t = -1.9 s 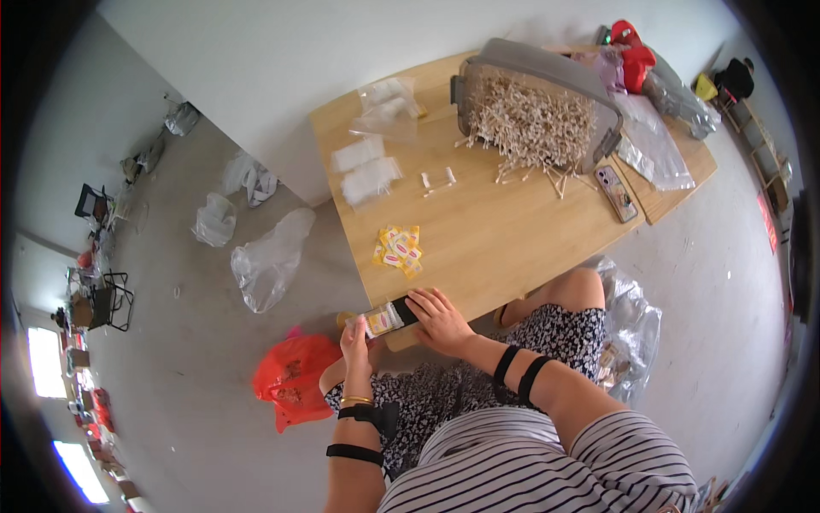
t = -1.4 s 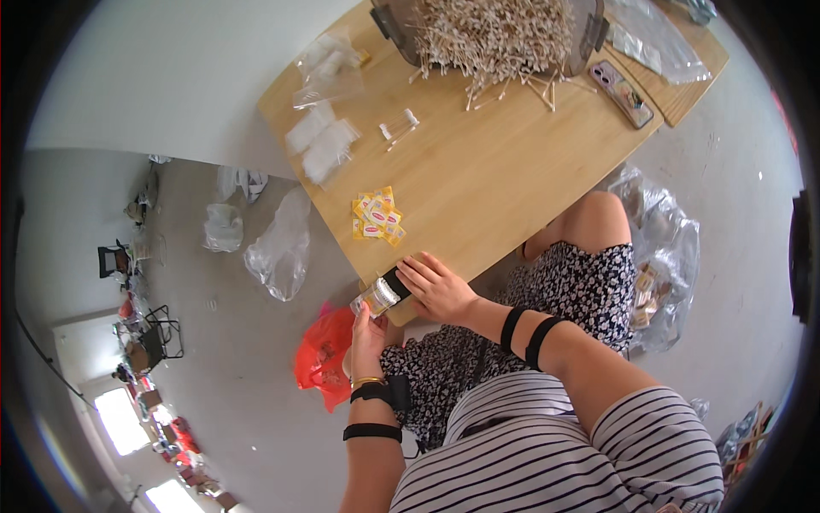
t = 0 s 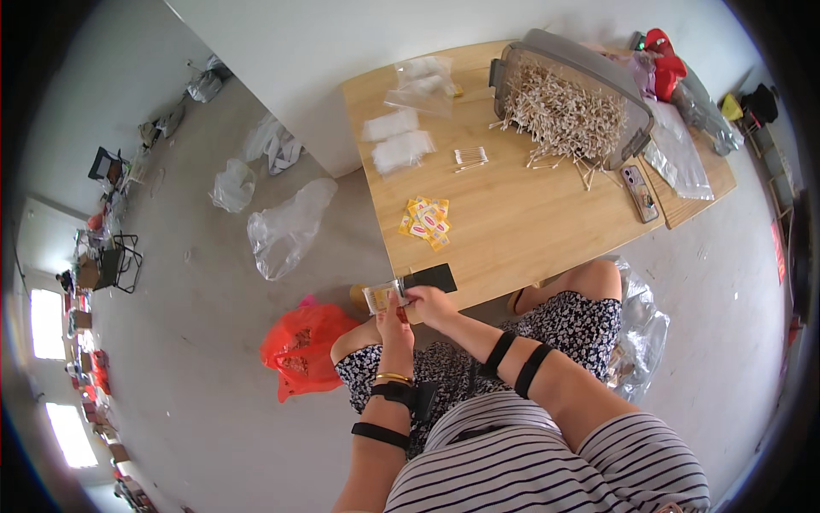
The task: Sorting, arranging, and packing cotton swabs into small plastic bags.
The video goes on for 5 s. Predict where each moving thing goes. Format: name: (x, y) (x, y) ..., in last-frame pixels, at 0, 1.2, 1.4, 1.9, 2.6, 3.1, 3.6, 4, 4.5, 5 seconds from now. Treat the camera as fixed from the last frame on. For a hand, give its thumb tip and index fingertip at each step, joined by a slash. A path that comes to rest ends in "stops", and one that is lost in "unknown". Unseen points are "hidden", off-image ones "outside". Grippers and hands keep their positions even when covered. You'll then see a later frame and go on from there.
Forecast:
labeled bag filled with cotton swabs: (383, 298) (390, 298) (420, 327) (461, 337) (488, 346) (488, 342) (495, 340) (489, 294) (477, 280) (487, 278)
left hand: (392, 294)/(387, 290) (388, 319)/(386, 297) (419, 326)/(408, 305) (465, 331)/(455, 316) (483, 337)/(478, 316) (466, 334)/(470, 328) (484, 324)/(476, 318) (475, 279)/(465, 284) (478, 271)/(465, 277) (477, 270)/(468, 273)
right hand: (412, 299)/(403, 294) (408, 283)/(410, 282) (429, 310)/(429, 304) (498, 331)/(492, 322) (513, 330)/(511, 317) (506, 320)/(501, 313) (507, 321)/(507, 314) (499, 272)/(503, 270) (478, 273)/(495, 269) (477, 270)/(481, 260)

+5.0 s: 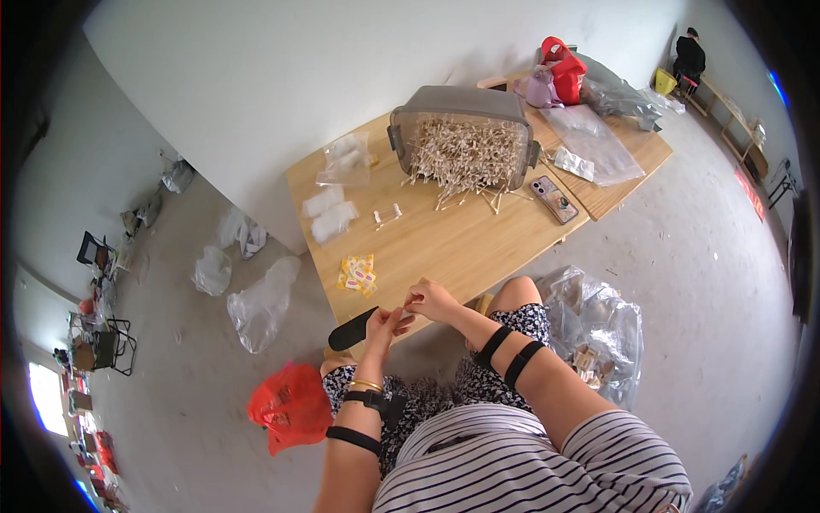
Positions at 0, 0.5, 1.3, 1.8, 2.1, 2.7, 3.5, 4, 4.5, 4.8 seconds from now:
labeled bag filled with cotton swabs: (407, 311) (405, 302) (582, 390) hidden hidden hidden hidden hidden hidden hidden
small clear zip bag: hidden hidden hidden hidden hidden hidden (336, 223) (334, 219) (338, 243) (329, 308)
left hand: (401, 307)/(396, 312) (398, 319)/(397, 317) (405, 382)/(393, 353) (400, 376)/(390, 352) (410, 383)/(398, 361) (396, 348)/(385, 328) (353, 249)/(350, 232) (334, 229)/(330, 217) (330, 250)/(322, 246) (327, 308)/(322, 305)
right hand: (404, 308)/(407, 300) (431, 288)/(430, 289) (590, 396)/(595, 399) (583, 376)/(586, 376) (554, 361)/(558, 359) (496, 274)/(496, 270) (440, 278)/(446, 255) (437, 276)/(444, 254) (411, 268)/(414, 260) (375, 284)/(378, 286)

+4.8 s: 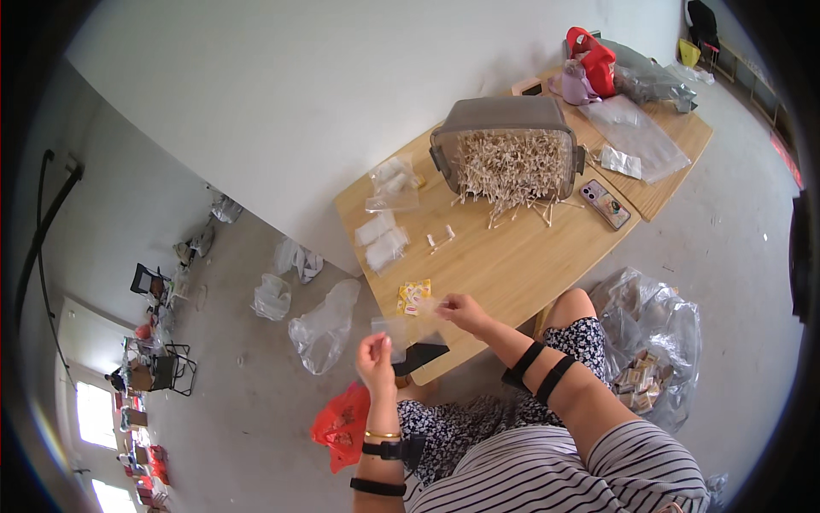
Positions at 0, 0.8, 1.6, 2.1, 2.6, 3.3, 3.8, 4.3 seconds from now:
small clear zip bag: (389, 337) (409, 362) (426, 352) (408, 369) hidden hidden hidden hidden
small clear zip bag: (429, 310) (417, 255) stops
left hand: (388, 338)/(382, 335) (412, 373)/(411, 370) (431, 369)/(432, 369) (398, 381)/(404, 382) (565, 385)/(564, 374) (564, 409)/(569, 393) (563, 404)/(556, 391) (553, 375)/(546, 372)
right hand: (434, 310)/(437, 312) (419, 357)/(423, 360) (434, 372)/(443, 365) (412, 369)/(415, 357) (415, 344)/(406, 349) (462, 304)/(457, 301) (474, 294)/(473, 287) (490, 299)/(489, 291)

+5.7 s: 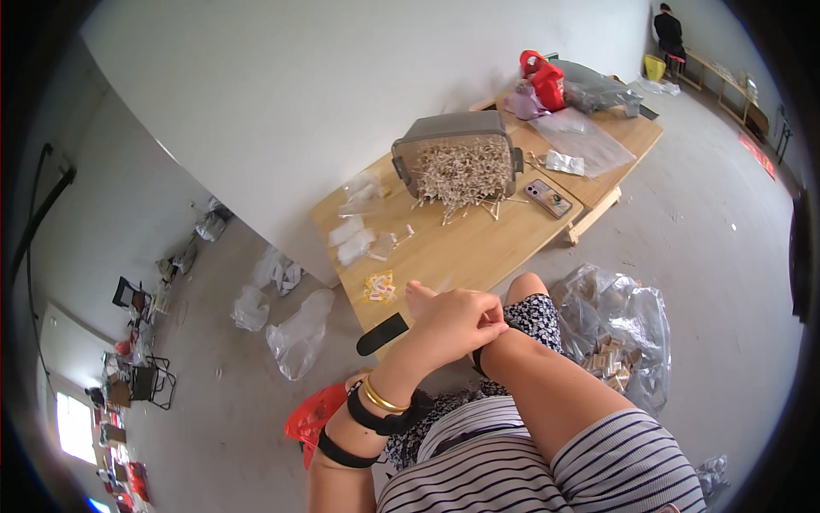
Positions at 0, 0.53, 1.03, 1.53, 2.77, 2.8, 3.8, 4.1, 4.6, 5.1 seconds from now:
small clear zip bag: hidden hidden hidden (380, 287) (355, 344) (356, 349) (374, 340) (364, 348) stops
left hand: (504, 326)/(494, 323) (493, 317)/(489, 315) (370, 281)/(368, 282) (403, 303)/(380, 292) (375, 354)/(354, 334) (371, 358)/(352, 339) (394, 354)/(375, 327) (421, 326)/(397, 304) (443, 313)/(426, 291) (446, 313)/(433, 298)
right hand: (377, 309)/(376, 305) (409, 302)/(409, 297) (406, 289)/(407, 286) (395, 284)/(405, 285) (428, 309)/(427, 308) (435, 307)/(434, 307) (450, 324)/(448, 327) (455, 316)/(455, 317) (436, 261)/(437, 262) (389, 275)/(382, 267)

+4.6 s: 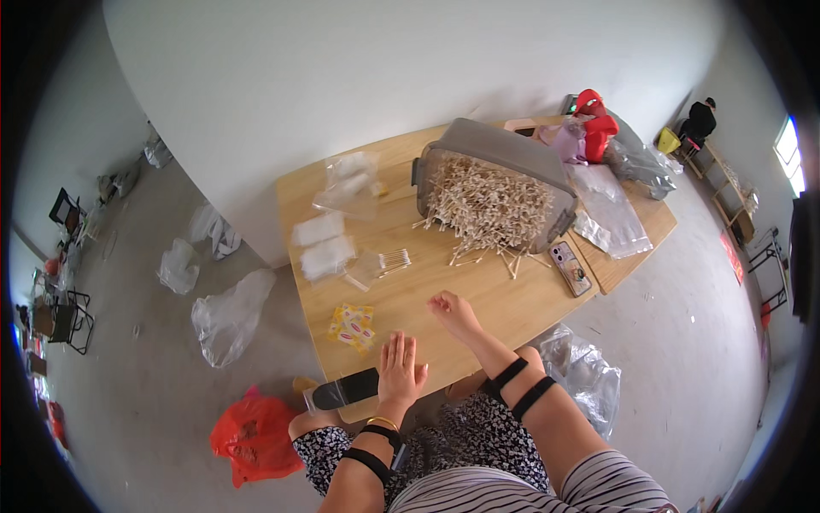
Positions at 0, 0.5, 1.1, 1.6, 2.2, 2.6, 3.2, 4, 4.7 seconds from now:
small clear zip bag: (364, 271) (364, 268) (351, 285) stops
small bunch of cotton swabs: (393, 260) (393, 260) (391, 268) (418, 351) stops
handful of cotton swabs: hidden hidden hidden hidden hidden (471, 249) (423, 304) (409, 312) (431, 310)
right hand: (431, 305)/(431, 304) (366, 300)/(357, 287) (398, 271)/(395, 260) (421, 354)/(416, 344) (467, 281)/(465, 260) (468, 254)/(463, 244) (438, 313)/(428, 285) (429, 317)/(398, 299) (419, 358)/(422, 349)

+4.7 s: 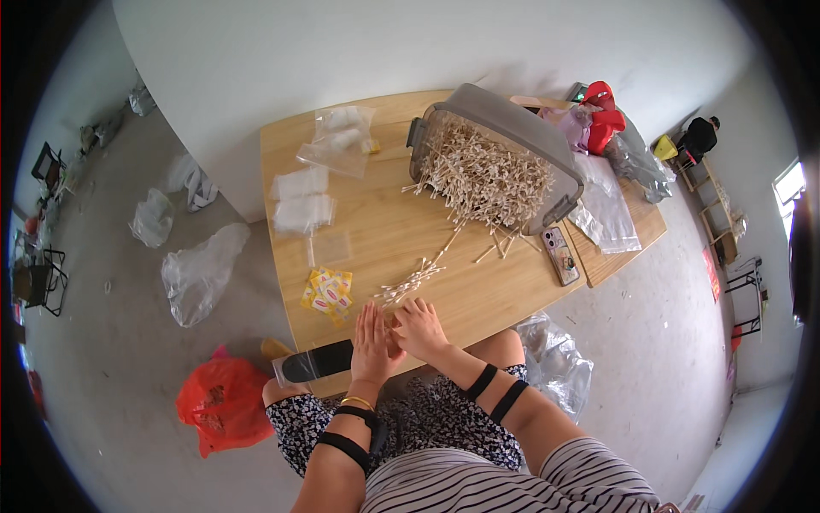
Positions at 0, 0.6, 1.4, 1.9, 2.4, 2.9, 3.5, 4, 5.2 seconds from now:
handful of cotton swabs: (410, 282) (404, 287) (415, 293) (398, 307) (403, 304) (397, 308) (403, 302) (402, 303) (410, 299)
left hand: (400, 346)/(379, 307) (402, 345)/(381, 308) (401, 320)/(393, 291) (405, 322)/(387, 291) (403, 322)/(387, 291) (401, 323)/(393, 299) (402, 322)/(398, 303) (402, 322)/(388, 292) (404, 322)/(393, 293)
right hand: (394, 332)/(397, 322) (429, 281)/(421, 260) (442, 289)/(442, 284) (407, 299)/(400, 288) (421, 274)/(419, 266) (387, 287)/(394, 281) (399, 257)/(404, 258) (407, 282)/(400, 276) (443, 242)/(434, 226)

